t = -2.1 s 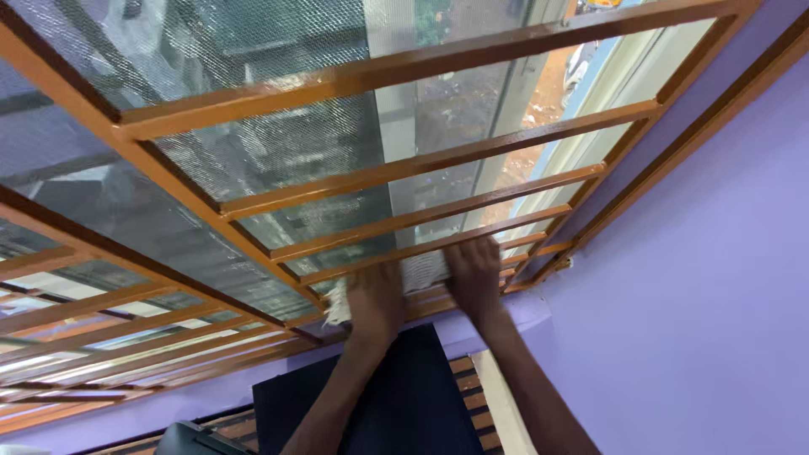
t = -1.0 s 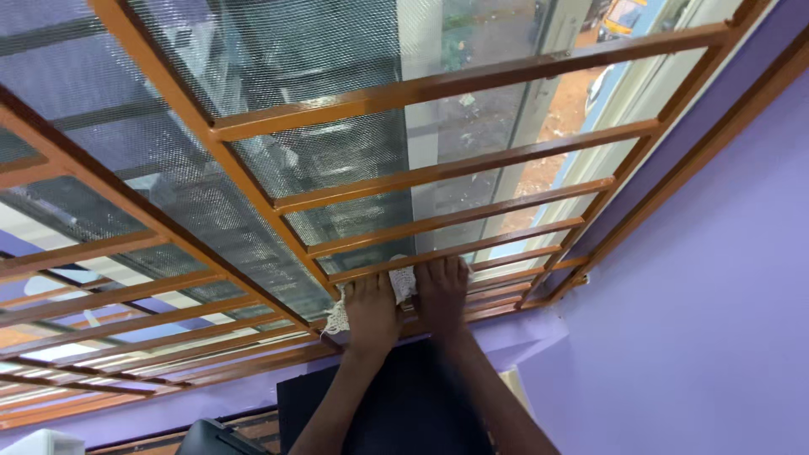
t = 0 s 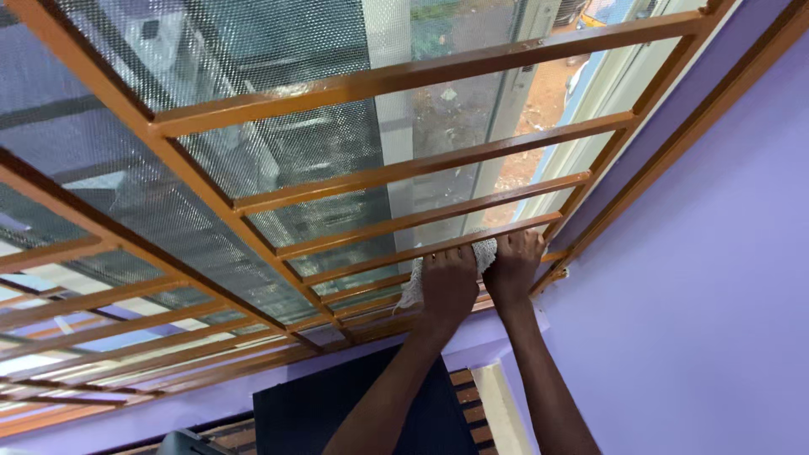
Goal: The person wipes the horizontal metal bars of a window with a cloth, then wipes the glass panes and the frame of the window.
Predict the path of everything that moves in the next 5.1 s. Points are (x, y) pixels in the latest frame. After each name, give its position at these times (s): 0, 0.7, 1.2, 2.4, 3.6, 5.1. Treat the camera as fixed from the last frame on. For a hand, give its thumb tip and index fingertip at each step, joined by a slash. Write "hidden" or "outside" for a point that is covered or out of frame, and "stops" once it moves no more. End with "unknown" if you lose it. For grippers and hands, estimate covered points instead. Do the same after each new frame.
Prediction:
white mesh cleaning cloth: (482, 255) (479, 262) (398, 287) (456, 280) (447, 278) (413, 311)
left hand: (462, 267)/(460, 250) (460, 274)/(460, 251) (393, 307)/(383, 270) (440, 298)/(428, 279) (432, 295)/(423, 272) (386, 315)/(389, 299)
right hand: (500, 249)/(496, 230) (503, 255)/(501, 235) (416, 281)/(420, 255) (487, 272)/(482, 253) (470, 276)/(473, 259) (442, 316)/(432, 292)

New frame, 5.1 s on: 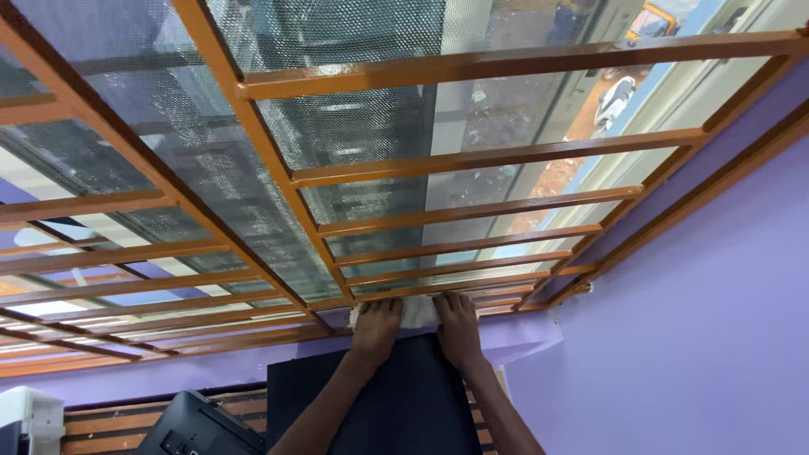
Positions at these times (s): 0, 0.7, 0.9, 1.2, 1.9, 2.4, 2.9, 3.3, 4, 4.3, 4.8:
white mesh cleaning cloth: (416, 312) (408, 293) (428, 288) (482, 281) (414, 294) (416, 296) (419, 313) (424, 336) (439, 336) (423, 307) (417, 305)
left hand: (388, 313)/(393, 297) (388, 302)/(388, 287) (412, 293)/(413, 274) (461, 284)/(463, 268) (401, 306)/(399, 280) (402, 306)/(398, 292) (401, 336)/(399, 300) (404, 361)/(408, 318) (420, 353)/(421, 334) (399, 314)/(397, 297) (393, 322)/(399, 293)
right hand: (444, 320)/(437, 295) (438, 291)/(427, 267) (460, 282)/(453, 267) (504, 270)/(500, 259) (443, 289)/(431, 276) (443, 296)/(434, 276) (433, 316)/(433, 291) (449, 346)/(445, 324) (461, 343)/(453, 323) (458, 309)/(441, 291) (445, 304)/(436, 284)

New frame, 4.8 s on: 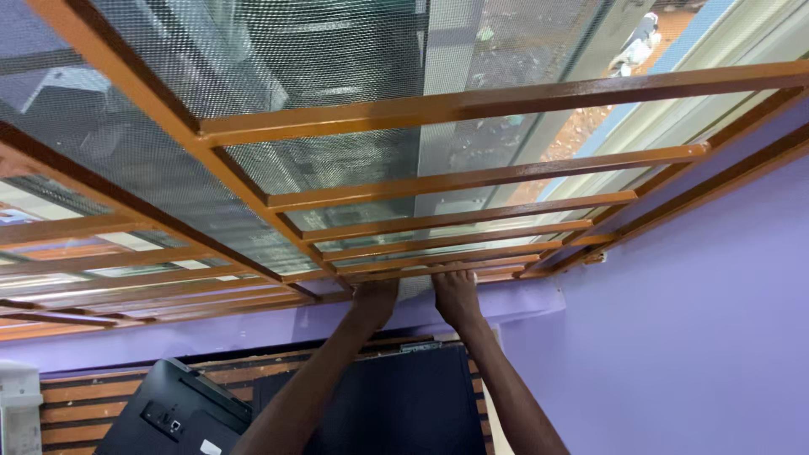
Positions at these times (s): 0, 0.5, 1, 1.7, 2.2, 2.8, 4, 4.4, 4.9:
white mesh cleaning cloth: (415, 286) (472, 279) (401, 288) (451, 280) (425, 308) (396, 283) (544, 184) (514, 190) (393, 232)
left hand: (388, 302)/(396, 271) (451, 282)/(454, 272) (379, 293)/(386, 266) (429, 282)/(436, 265) (392, 326)/(404, 304) (342, 305)/(354, 252) (503, 201)/(506, 166) (480, 217)/(485, 175) (369, 251)/(369, 197)
right hand: (445, 287)/(437, 265) (492, 280)/(490, 268) (433, 282)/(418, 269) (479, 279)/(473, 269) (452, 320)/(435, 298) (468, 309)/(448, 261) (582, 182)/(600, 161) (547, 205)/(566, 169) (418, 256)/(432, 203)

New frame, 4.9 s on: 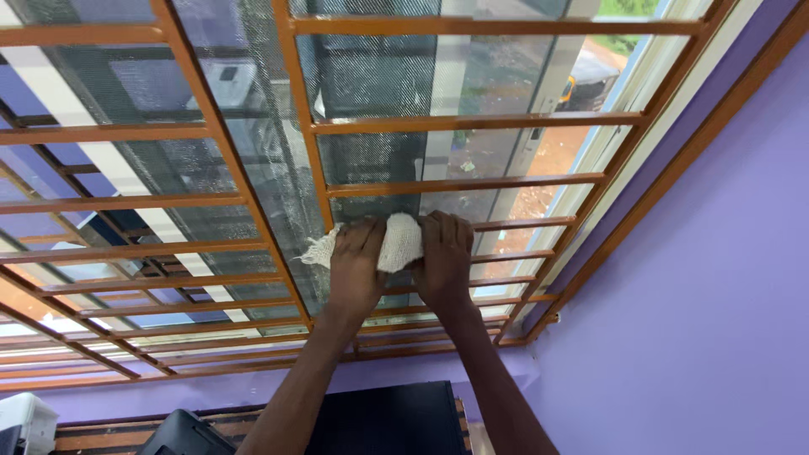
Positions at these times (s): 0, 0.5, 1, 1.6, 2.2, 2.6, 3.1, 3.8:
white mesh cleaning cloth: (396, 243) (331, 230) (334, 267) (346, 286) (392, 291) (638, 161) (651, 154) (579, 222)
left hand: (379, 260)/(381, 219) (334, 245)/(318, 200) (346, 292)/(345, 271) (351, 305)/(346, 278) (382, 315)/(373, 275) (601, 192)/(593, 128) (675, 189)/(638, 121) (598, 256)/(601, 223)
right hand: (412, 259)/(420, 220) (337, 255)/(353, 208) (341, 289)/(339, 259) (351, 312)/(350, 282) (418, 308)/(414, 272) (664, 189)/(683, 147) (673, 179)/(637, 159) (586, 241)/(582, 228)

